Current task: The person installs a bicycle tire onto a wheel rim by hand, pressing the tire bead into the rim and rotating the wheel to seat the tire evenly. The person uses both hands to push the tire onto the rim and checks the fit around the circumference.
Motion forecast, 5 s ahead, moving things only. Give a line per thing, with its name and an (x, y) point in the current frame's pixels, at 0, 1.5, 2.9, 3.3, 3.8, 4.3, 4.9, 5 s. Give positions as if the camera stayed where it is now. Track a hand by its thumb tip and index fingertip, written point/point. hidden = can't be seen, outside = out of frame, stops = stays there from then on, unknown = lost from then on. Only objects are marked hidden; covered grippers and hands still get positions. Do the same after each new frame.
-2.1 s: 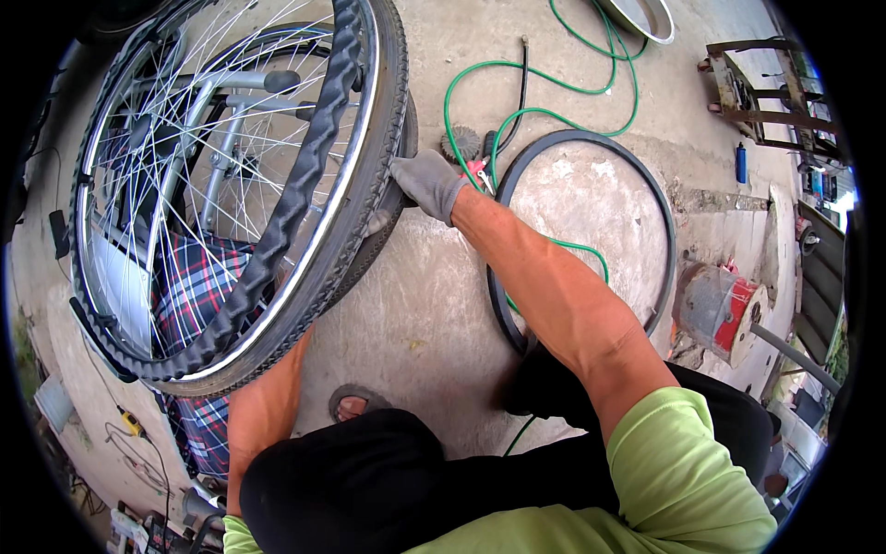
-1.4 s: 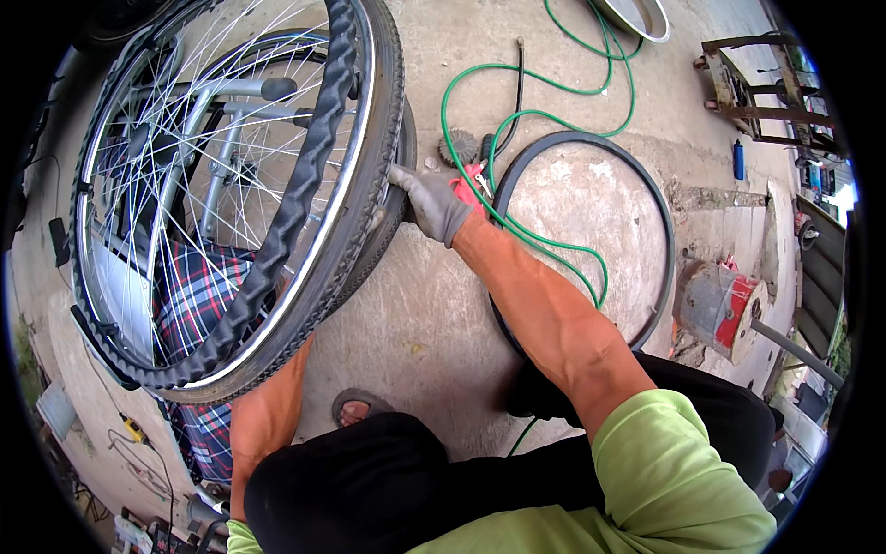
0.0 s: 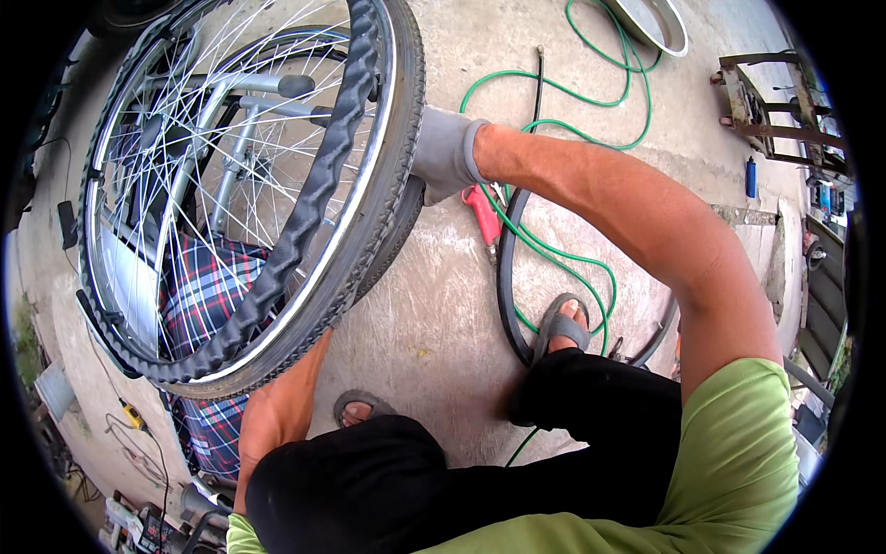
spoked wheelchair wheel with black tire: (277, 173) (269, 172) (263, 185) (273, 178) (272, 173) (277, 163) (278, 189) (280, 184)
left hand: (384, 225)/(387, 227) (381, 244)/(380, 227) (359, 294)/(353, 277) (370, 302)/(365, 286) (350, 324)/(342, 307) (299, 351)/(291, 336) (309, 350)/(300, 329) (329, 326)/(319, 304)
right hand: (433, 194)/(396, 171) (413, 146)/(412, 173) (410, 211)/(385, 220) (420, 220)/(386, 232) (414, 217)/(382, 219) (431, 156)/(407, 160) (404, 131)/(416, 107) (414, 139)/(423, 108)

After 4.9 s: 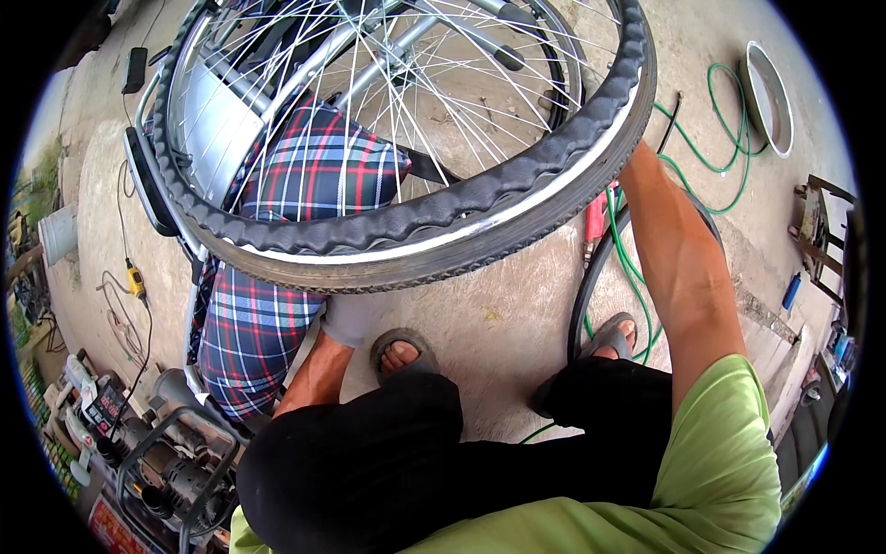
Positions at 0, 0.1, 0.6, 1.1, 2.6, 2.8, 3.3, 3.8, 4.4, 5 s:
spoked wheelchair wheel with black tire: (422, 100) (426, 96) (438, 108) (420, 82) (437, 57) (424, 70) (425, 70) (428, 70) (426, 69) (415, 70)
left hand: (384, 270)/(387, 245) (420, 253)/(421, 227) (439, 207)/(439, 190) (416, 247)/(410, 226) (493, 208)/(496, 166) (478, 219)/(479, 178) (513, 233)/(505, 186) (437, 236)/(455, 192) (450, 248)/(450, 195) (535, 202)/(517, 160)
right hand: (560, 106)/(572, 91) (564, 118)/(578, 95) (559, 141)/(559, 109) (558, 194)/(528, 165) (558, 183)/(529, 158) (547, 192)/(520, 168) (530, 216)/(498, 181) (522, 220)/(488, 181) (512, 230)/(477, 191) (580, 167)/(548, 132)

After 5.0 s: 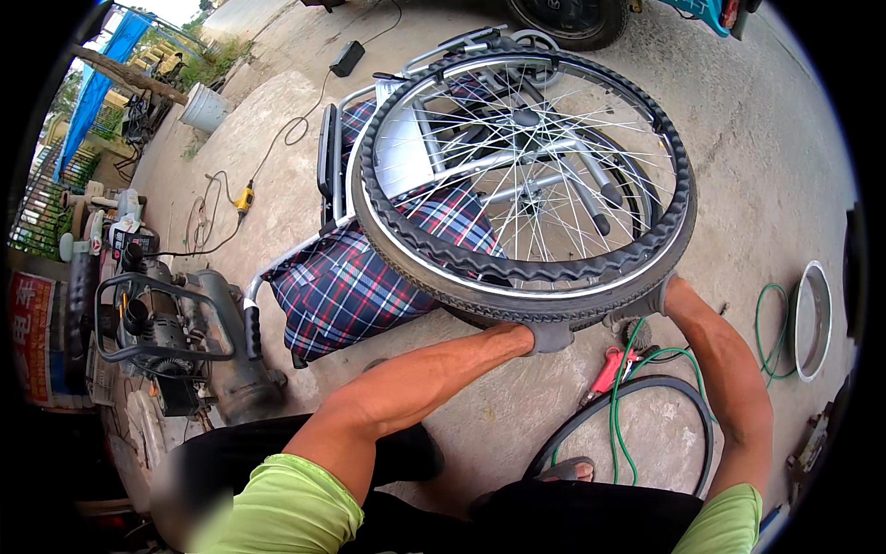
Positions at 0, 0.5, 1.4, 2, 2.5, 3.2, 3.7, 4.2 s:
spoked wheelchair wheel with black tire: (540, 208) (547, 219) (545, 215) (532, 211) (559, 223) (540, 212) stops
left hand: (570, 339)/(574, 307) (522, 301)/(527, 294) (527, 343)/(531, 316) (535, 337)/(525, 321) (569, 319)/(560, 312) (575, 332)/(574, 312) (580, 343)/(579, 324) (583, 345)/(583, 328)
right hand: (612, 323)/(603, 291) (611, 330)/(598, 297) (604, 333)/(599, 302) (566, 338)/(564, 307) (586, 292)/(583, 275) (639, 229)/(622, 233) (654, 247)/(638, 248) (661, 263)/(648, 262)

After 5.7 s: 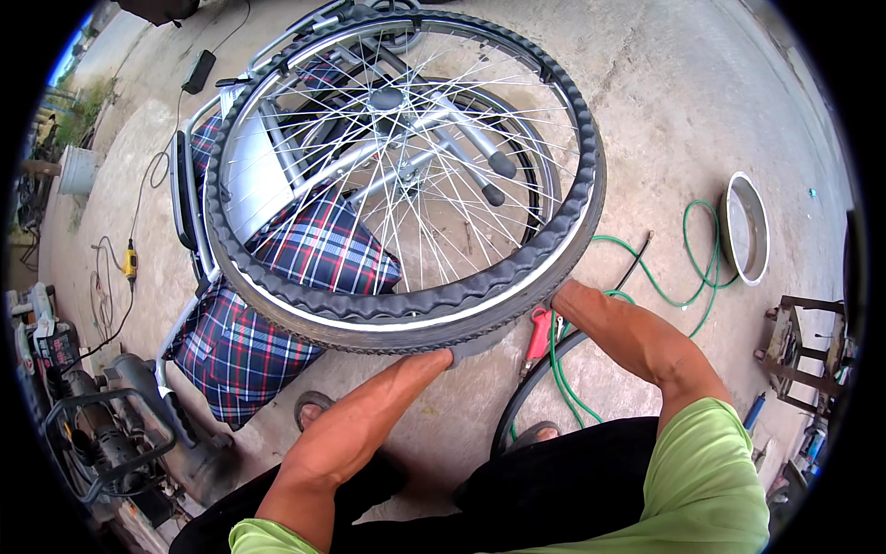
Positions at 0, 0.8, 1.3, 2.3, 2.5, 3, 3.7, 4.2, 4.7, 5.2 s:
spoked wheelchair wheel with black tire: (422, 191) (424, 187) (431, 194) (429, 201) (429, 202) (428, 208) (432, 204) (430, 201) (424, 199) (431, 192)
left hand: (512, 322)/(508, 297) (517, 325)/(501, 295) (460, 289)/(453, 277) (402, 338)/(414, 296) (438, 336)/(441, 299) (386, 294)/(390, 269) (445, 335)/(435, 292) (459, 345)/(443, 299) (475, 325)/(459, 288) (484, 321)/(468, 301)
right hand: (533, 243)/(518, 241) (541, 243)/(523, 239) (551, 232)/(556, 223) (461, 341)/(446, 302) (494, 323)/(474, 290) (547, 276)/(525, 253) (539, 293)/(511, 251) (529, 305)/(508, 265) (521, 295)/(506, 256) (511, 287)/(504, 256)

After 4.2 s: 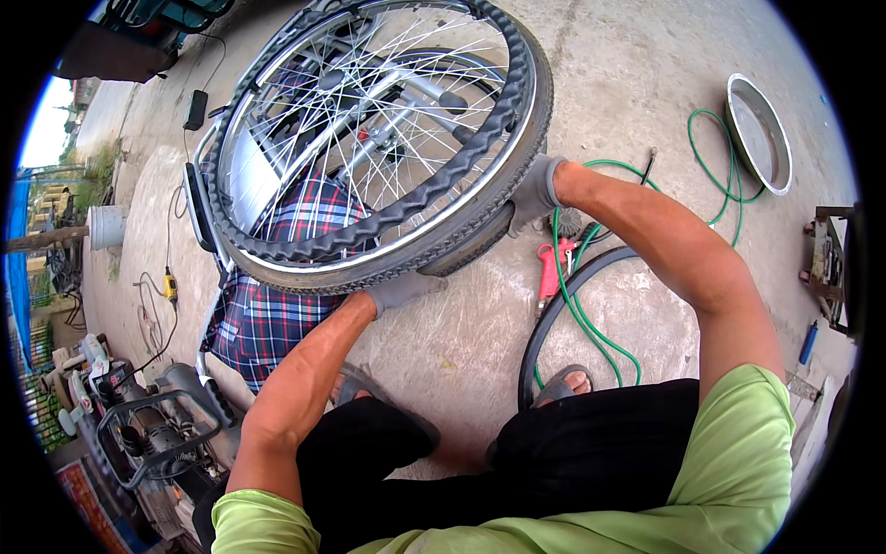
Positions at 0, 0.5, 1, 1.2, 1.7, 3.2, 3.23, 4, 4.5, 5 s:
spoked wheelchair wheel with black tire: (399, 159) (394, 160) (400, 152) (401, 147) (416, 146) (420, 144) (435, 146) (427, 144) stops
left hand: (452, 288)/(438, 249) (471, 268)/(451, 236) (476, 261)/(462, 247) (494, 251)/(477, 231) (512, 229)/(492, 219) (545, 161)/(534, 163) (549, 164)/(537, 164) (524, 164)/(526, 169) (521, 153)/(523, 157) (533, 163)/(516, 162)
right hand: (519, 238)/(492, 203) (512, 230)/(487, 195) (504, 227)/(492, 198) (510, 231)/(487, 197) (529, 119)/(537, 130) (553, 122)/(536, 136) (559, 128)/(541, 139) (546, 128)/(518, 151) stops

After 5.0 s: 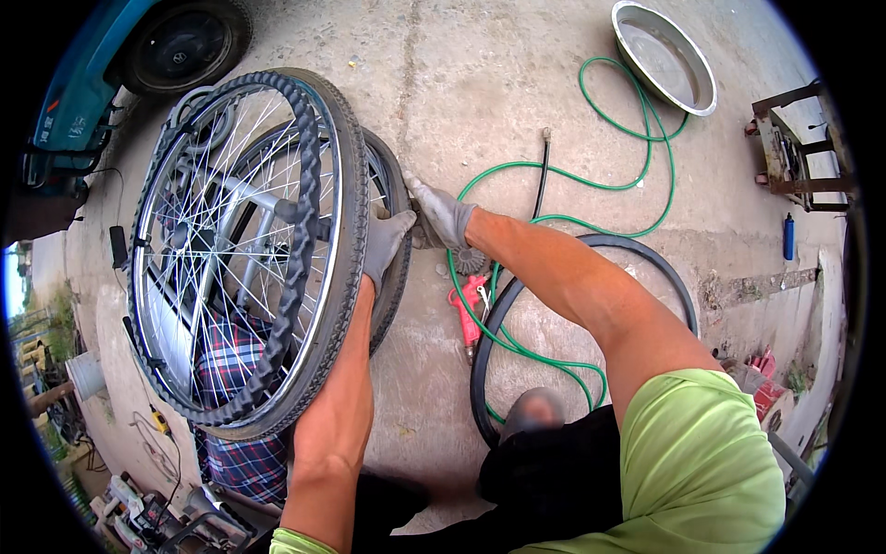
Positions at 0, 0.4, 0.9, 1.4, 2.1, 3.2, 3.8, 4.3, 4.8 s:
spoked wheelchair wheel with black tire: (295, 244) (291, 242) (291, 243) (290, 238) (317, 280) (307, 286) (304, 281) (310, 280) (309, 275)
left hand: (409, 216)/(395, 218) (413, 191)/(408, 196) (414, 196)/(415, 197) (409, 206)/(405, 207) (446, 291)/(434, 296) (435, 288)/(419, 279) (426, 287)/(419, 285) (444, 284)/(426, 286) (446, 273)/(423, 268)
right hand: (408, 171)/(386, 207) (407, 178)/(382, 208) (409, 179)/(385, 207) (406, 181)/(386, 219) (447, 271)/(419, 297) (441, 209)/(402, 226) (424, 219)/(396, 236) (440, 226)/(403, 240) (438, 227)/(400, 247)

